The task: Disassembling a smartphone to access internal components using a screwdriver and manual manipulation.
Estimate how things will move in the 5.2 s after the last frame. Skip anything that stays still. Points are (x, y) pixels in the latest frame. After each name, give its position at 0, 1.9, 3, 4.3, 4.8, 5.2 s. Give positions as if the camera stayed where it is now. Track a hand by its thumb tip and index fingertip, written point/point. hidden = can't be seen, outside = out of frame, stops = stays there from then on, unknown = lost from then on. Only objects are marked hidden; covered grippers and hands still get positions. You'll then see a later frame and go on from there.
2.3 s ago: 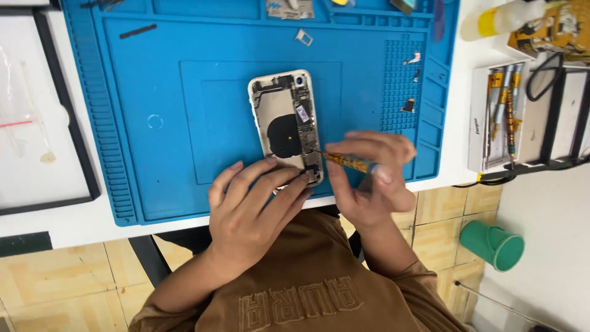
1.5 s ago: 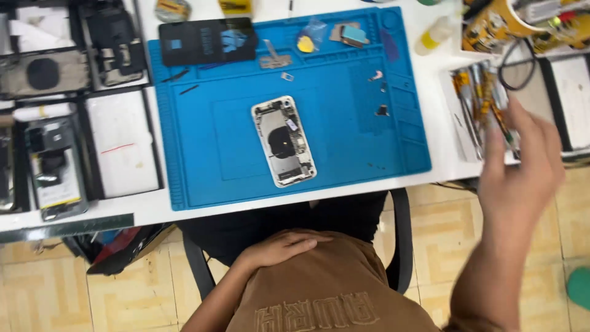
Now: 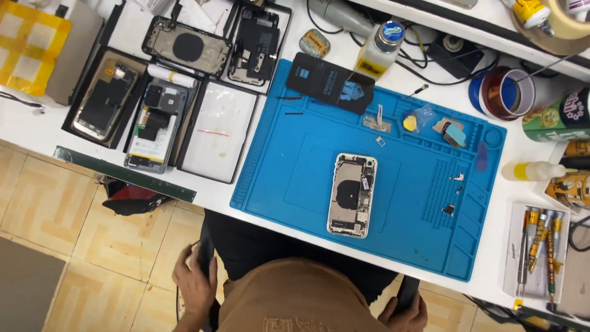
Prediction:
opened white smartphone: (351, 196) (344, 196) (331, 186) (323, 178) stops
small camera module with flex cables: hidden (288, 90) (322, 179) (313, 170) stops
left hand: (213, 259)/(197, 245) (275, 132)/(283, 85) (307, 190)/(312, 146) (309, 185)/(293, 150) (305, 182)/(292, 149) (303, 180)/(293, 149)
right hand: (397, 297)/(417, 292) (374, 202)/(372, 190) (329, 185)/(330, 179) (324, 172)/(326, 167) (318, 170)/(320, 167) (319, 170)/(320, 168)

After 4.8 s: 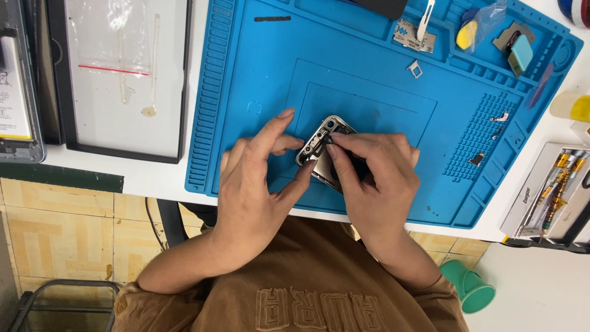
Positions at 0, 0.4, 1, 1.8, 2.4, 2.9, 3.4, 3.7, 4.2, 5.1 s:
opened white smartphone: (339, 160) (339, 160) (343, 162) (351, 164) (351, 163) (348, 163) (349, 160) (353, 164) (355, 161) (359, 162)
small camera module with flex cables: (315, 144) (315, 143) (315, 142) (315, 142) (315, 142) (317, 142) (319, 143) (329, 147) (318, 144) (340, 151)
left hand: (310, 163)/(288, 116) (306, 159)/(289, 115) (310, 157)/(294, 120) (314, 158)/(299, 125) (315, 158)/(300, 125) (314, 161)/(300, 126) (316, 157)/(301, 129) (318, 161)/(307, 140) (315, 160)/(301, 144) (318, 162)/(299, 140)
right hand: (331, 143)/(335, 141) (332, 143)/(336, 143) (334, 144)/(339, 143) (338, 145)/(341, 141) (339, 145)/(341, 140) (344, 143)/(345, 143) (346, 144)/(348, 145) (358, 147)/(358, 147) (345, 140)/(345, 142) (370, 147)/(370, 147)

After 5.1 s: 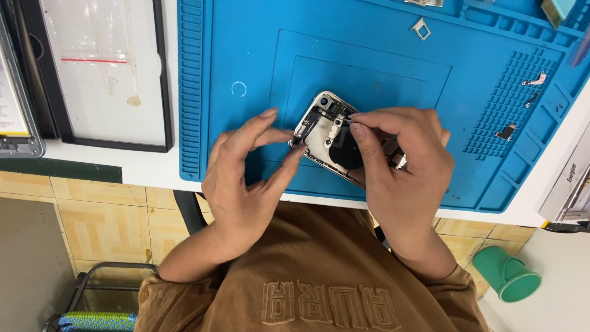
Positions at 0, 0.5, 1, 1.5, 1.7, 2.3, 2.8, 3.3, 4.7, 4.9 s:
opened white smartphone: (344, 141) (341, 139) (340, 139) (339, 138) (338, 139) (384, 156) (434, 195) (417, 195) (320, 151) (317, 141)
yellow patterned screwdriver: outside outside outside outside outside outside outside outside (404, 107) (373, 91)
small camera module with flex cables: (336, 131) (313, 125) (309, 125) (310, 125) (309, 124) (406, 107) (423, 101) stops
left hand: (301, 144)/(269, 119) (302, 141)/(275, 120) (298, 137)/(277, 115) (299, 139)/(270, 109) (298, 138)/(272, 106) (335, 181)/(303, 137) (408, 213)/(489, 189) (402, 208)/(456, 186) (330, 222)/(319, 168) (322, 202)/(315, 156)
right hand: (357, 123)/(357, 123) (334, 112)/(332, 114) (327, 114)/(327, 115) (326, 113)/(325, 116) (326, 112)/(325, 115) (479, 121)/(475, 120) outside outside (364, 103)/(458, 96) (337, 85)/(401, 62)

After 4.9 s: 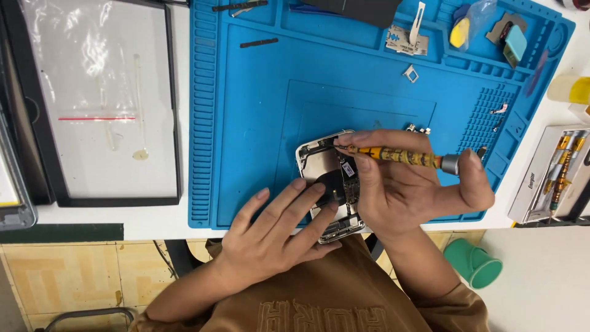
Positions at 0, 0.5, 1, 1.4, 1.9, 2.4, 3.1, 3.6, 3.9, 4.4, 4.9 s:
opened white smartphone: (333, 187) (336, 186) (334, 186) (331, 185) (324, 186) (315, 186) (352, 214) (348, 218) (342, 221) (330, 218) (326, 218)
yellow patterned screwdriver: (399, 156) (391, 147) (394, 154) (411, 163) (458, 170) outside (577, 182) (554, 171) stops
silver screwdriver with yellow Y band: hidden hidden hidden hidden hidden hidden hidden outside outside (579, 240) (426, 232)
left hand: (344, 245)/(334, 202) (333, 234)/(328, 194) (338, 233)/(332, 192) (347, 234)/(339, 196) (365, 243)/(350, 204) (351, 255)/(352, 222) (390, 294)/(397, 271) (374, 307)/(383, 292) (360, 318)/(376, 315) (343, 317)/(349, 318) (338, 325)/(338, 311)
right hand: (368, 152)/(461, 166) (358, 134)/(419, 137) (358, 139)/(425, 148) (380, 147)/(473, 154) (450, 186)/(540, 147) outside outside outside outside (542, 248)/outside (392, 233)/(515, 268)

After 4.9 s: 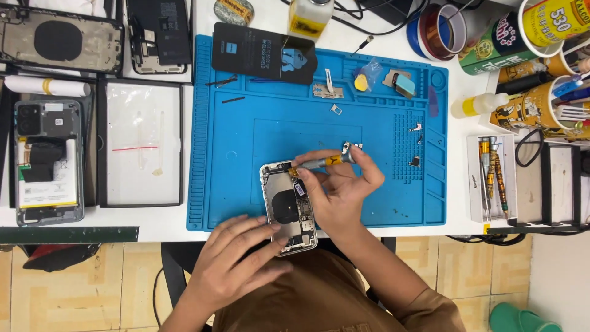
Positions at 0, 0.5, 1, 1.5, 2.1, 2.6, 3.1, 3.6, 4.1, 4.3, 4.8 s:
silver screwdriver with yellow Y band: (320, 163) (305, 144) (284, 137) (316, 163) (397, 188) (541, 216) (390, 180) (383, 181) (310, 187) (293, 166) (258, 142)
left hand: (289, 263)/(283, 240) (274, 194)/(269, 176) (272, 185)/(264, 165) (280, 181)/(276, 171) (348, 222)/(346, 205) (524, 186)/(537, 179) (493, 179)/(518, 193) (500, 183)/(511, 199) (477, 321)/(472, 319) (300, 246)/(291, 241) (250, 202)/(243, 186)
right hand: (302, 169)/(347, 152) (292, 152)/(321, 130) (282, 143)/(291, 123) (295, 167)/(338, 150) (387, 205)/(411, 157) outside (389, 195)/(418, 142) (379, 195)/(416, 149) (297, 193)/(332, 180) (284, 171)/(309, 157) (258, 146)/(262, 133)

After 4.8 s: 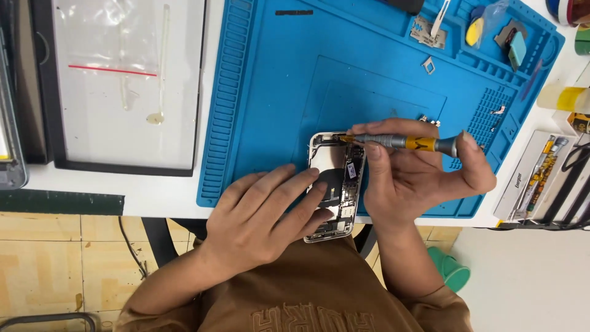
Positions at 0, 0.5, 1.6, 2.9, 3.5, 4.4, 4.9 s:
silver screwdriver with yellow Y band: (401, 142) (369, 154) (374, 135) stops
left hand: (331, 212)/(323, 185) (323, 187)/(321, 173) (312, 157)/(334, 138) (315, 153)/(330, 133) (305, 156)/(319, 133) (310, 159)/(317, 131) (313, 155)/(319, 131)
right hand: (379, 138)/(446, 144) (338, 153)/(407, 177) (378, 140)/(417, 138) (362, 135)/(400, 134) (364, 132)/(410, 126) (362, 131)/(406, 124) (365, 138)/(403, 131)

